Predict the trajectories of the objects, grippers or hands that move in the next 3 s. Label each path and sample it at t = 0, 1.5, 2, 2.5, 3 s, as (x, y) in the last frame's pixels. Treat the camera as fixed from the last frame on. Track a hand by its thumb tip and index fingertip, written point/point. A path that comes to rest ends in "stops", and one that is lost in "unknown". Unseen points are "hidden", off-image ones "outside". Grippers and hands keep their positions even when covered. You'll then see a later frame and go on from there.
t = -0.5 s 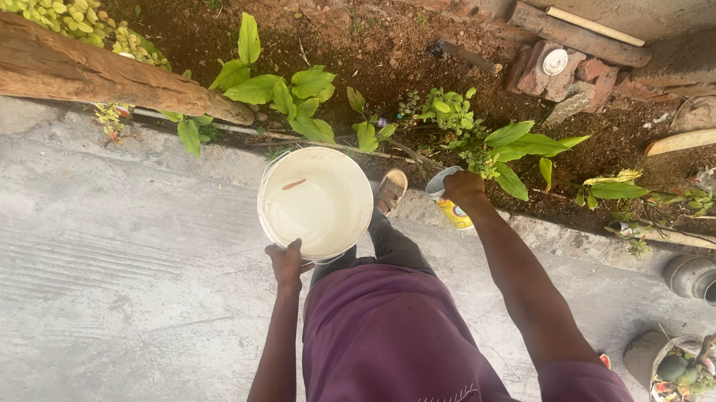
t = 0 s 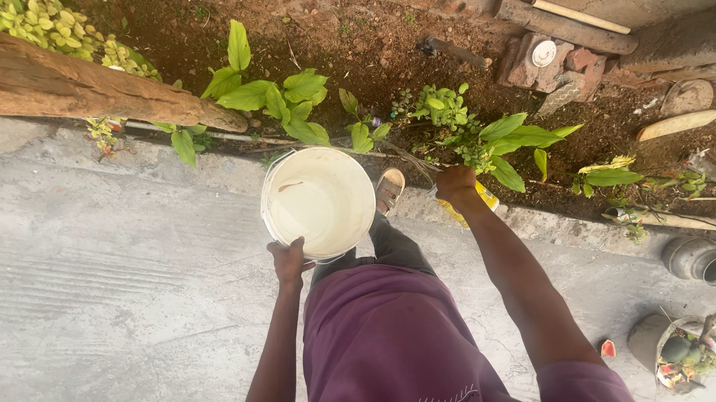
white plastic bucket: (319, 203) outside outside outside outside
metal can with yellow label: (465, 201) outside outside outside outside
left hand: (302, 237)/(285, 242) (568, 399)/(567, 362) outside outside outside
right hand: (440, 195)/(447, 187) outside outside outside outside

